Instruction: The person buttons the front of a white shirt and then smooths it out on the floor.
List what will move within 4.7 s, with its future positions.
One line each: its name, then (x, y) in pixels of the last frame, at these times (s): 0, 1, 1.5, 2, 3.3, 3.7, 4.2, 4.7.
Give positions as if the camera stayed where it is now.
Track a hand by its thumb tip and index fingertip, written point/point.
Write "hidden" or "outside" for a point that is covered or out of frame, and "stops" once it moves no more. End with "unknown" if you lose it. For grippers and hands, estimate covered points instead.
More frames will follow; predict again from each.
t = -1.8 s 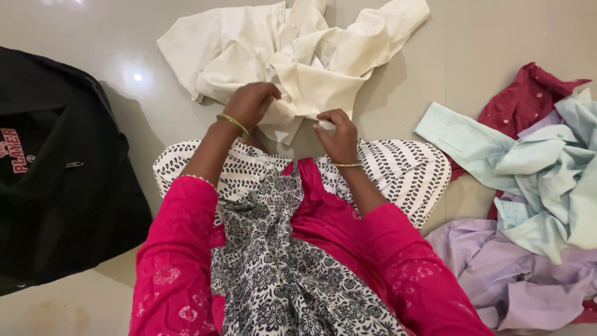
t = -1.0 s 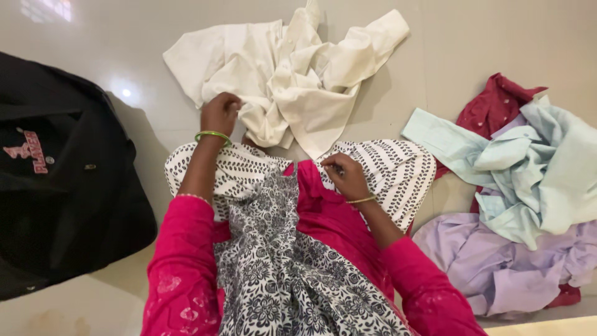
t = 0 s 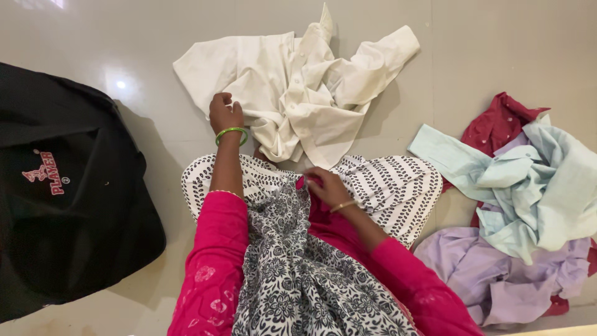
white shirt: (294, 89) (296, 86) (314, 86) (314, 85) (309, 89) (324, 82) (389, 41) (388, 56)
left hand: (236, 103)/(228, 96) (235, 102)/(228, 95) (238, 102)/(231, 95) (244, 100)/(237, 93) (279, 110)/(263, 91) (256, 66)/(233, 50) outside outside
right hand: (306, 181)/(304, 173) (379, 136)/(394, 113) (423, 125)/(435, 122) (393, 128)/(406, 125) (386, 123)/(392, 118) (444, 95)/(450, 89) (583, 31)/outside (571, 27)/(585, 9)

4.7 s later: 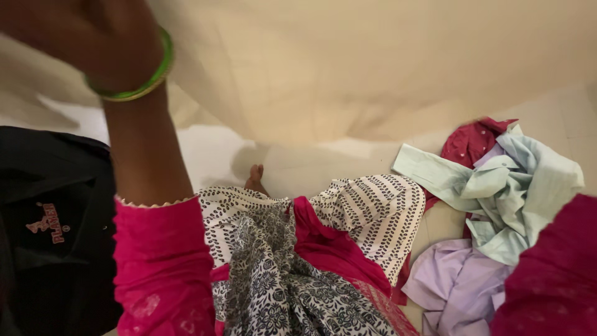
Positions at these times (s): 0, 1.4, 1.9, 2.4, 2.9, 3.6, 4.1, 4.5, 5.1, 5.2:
white shirt: (345, 61) (290, 65) (275, 80) (278, 84) (278, 67) (279, 71) (282, 56) (306, 55) (321, 54) (317, 41)
left hand: outside (232, 10)/outside (232, 164)/(226, 150) (247, 141)/(243, 136) (168, 53)/(173, 60) (216, 109)/(190, 84) (152, 56)/outside (137, 64)/(125, 48) (133, 1)/outside outside
right hand: (512, 8)/outside (384, 20)/outside (354, 140)/(362, 116) (347, 132)/(353, 122) (427, 57)/(443, 39) (436, 53)/(456, 19) (475, 42)/(482, 17) (548, 27)/(559, 12) outside outside

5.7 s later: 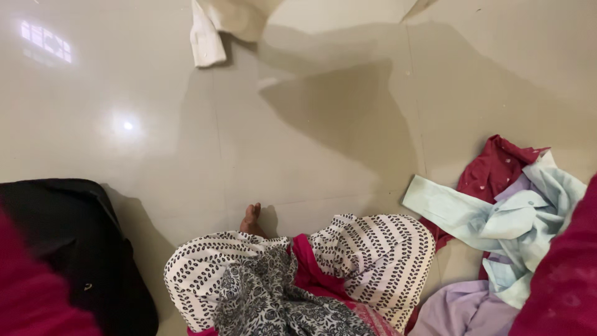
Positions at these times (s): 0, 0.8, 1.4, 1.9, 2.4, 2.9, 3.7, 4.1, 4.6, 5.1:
white shirt: (229, 21) (305, 104) (301, 103) (303, 103) (294, 108) (289, 101) stops
left hand: (79, 36)/(81, 18) (212, 212)/(203, 213) (217, 146)/(201, 124) (193, 146)/(188, 146) (180, 155)/(165, 145) (250, 135)/(231, 116) stops
right hand: (537, 30)/(550, 16) (421, 177)/(420, 166) (366, 173)/(360, 155) (373, 176)/(369, 156) (372, 182)/(368, 167) (354, 120)/(361, 98) (353, 84)/(354, 60) (345, 72)/(345, 49) (322, 45)/(327, 20) (291, 25)/(293, 1)

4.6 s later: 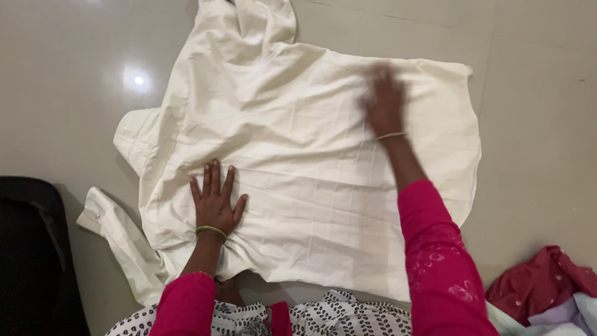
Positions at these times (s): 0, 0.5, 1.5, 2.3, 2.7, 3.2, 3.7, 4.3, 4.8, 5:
white shirt: (308, 163) (306, 156) (304, 154) (306, 161) (305, 159) (305, 159) (304, 166) (310, 165) (330, 167) (328, 160)
left hand: (245, 195)/(231, 166) (244, 195)/(229, 167) (247, 196)/(232, 168) (249, 199)/(232, 170) (251, 144)/(248, 127) (186, 83)/(184, 61) (213, 130)/(201, 100) (243, 188)/(237, 158) (223, 200)/(214, 171) (220, 206)/(210, 174)
right hand: (360, 101)/(374, 75) (330, 69)/(339, 41) (298, 168)/(295, 137) (346, 181)/(361, 155) (346, 180)/(361, 154) (350, 184)/(364, 158) (349, 186)/(362, 161) (344, 217)/(359, 191) (447, 231)/(480, 220) (465, 227)/(491, 229)

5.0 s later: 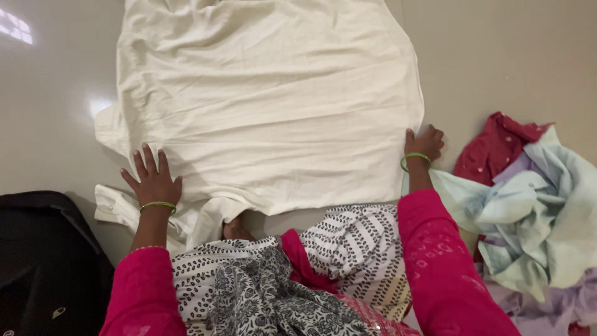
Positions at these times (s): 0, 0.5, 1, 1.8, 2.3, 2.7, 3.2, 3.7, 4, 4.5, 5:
white shirt: (266, 105) (266, 105) (259, 109) (257, 107) (256, 101) (256, 101) (256, 100) (254, 102) (256, 102) stops
left hand: (181, 178)/(159, 150) (223, 200)/(207, 182) stops
right hand: (408, 130)/(430, 124) (409, 136)/(418, 134) (371, 133)/(373, 132) (391, 119)/(408, 102) (400, 93)/(411, 89) (399, 88)/(404, 85) (405, 97)/(412, 88) (389, 114)/(408, 96) (344, 127)/(349, 105) (399, 120)/(392, 106) (355, 134)/(363, 110)

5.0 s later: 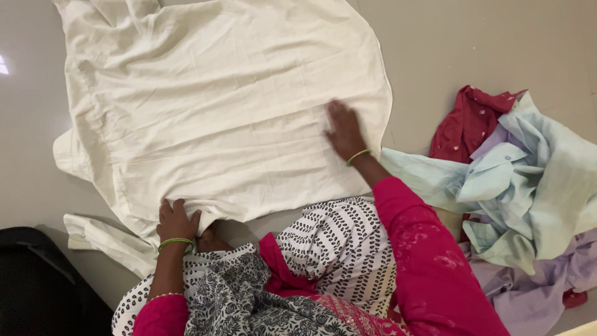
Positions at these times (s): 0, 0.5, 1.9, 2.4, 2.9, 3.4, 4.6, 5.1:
white shirt: (226, 110) (225, 112) (241, 131) (243, 131) (240, 140) (248, 142) (225, 116) (230, 100)
left hand: (200, 213)/(181, 200) (199, 214)/(181, 201) (184, 233)/(160, 203) (160, 254)/(136, 240) (151, 292)/(143, 269) (153, 289)/(148, 280) outside (100, 152)/(75, 144)
right hand: (327, 130)/(332, 105) (366, 130)/(385, 104) (357, 172)/(359, 145) (370, 185)/(367, 166) (366, 205)/(363, 191) (377, 202)/(371, 197) (364, 94)/(363, 91) (358, 99)/(364, 89)

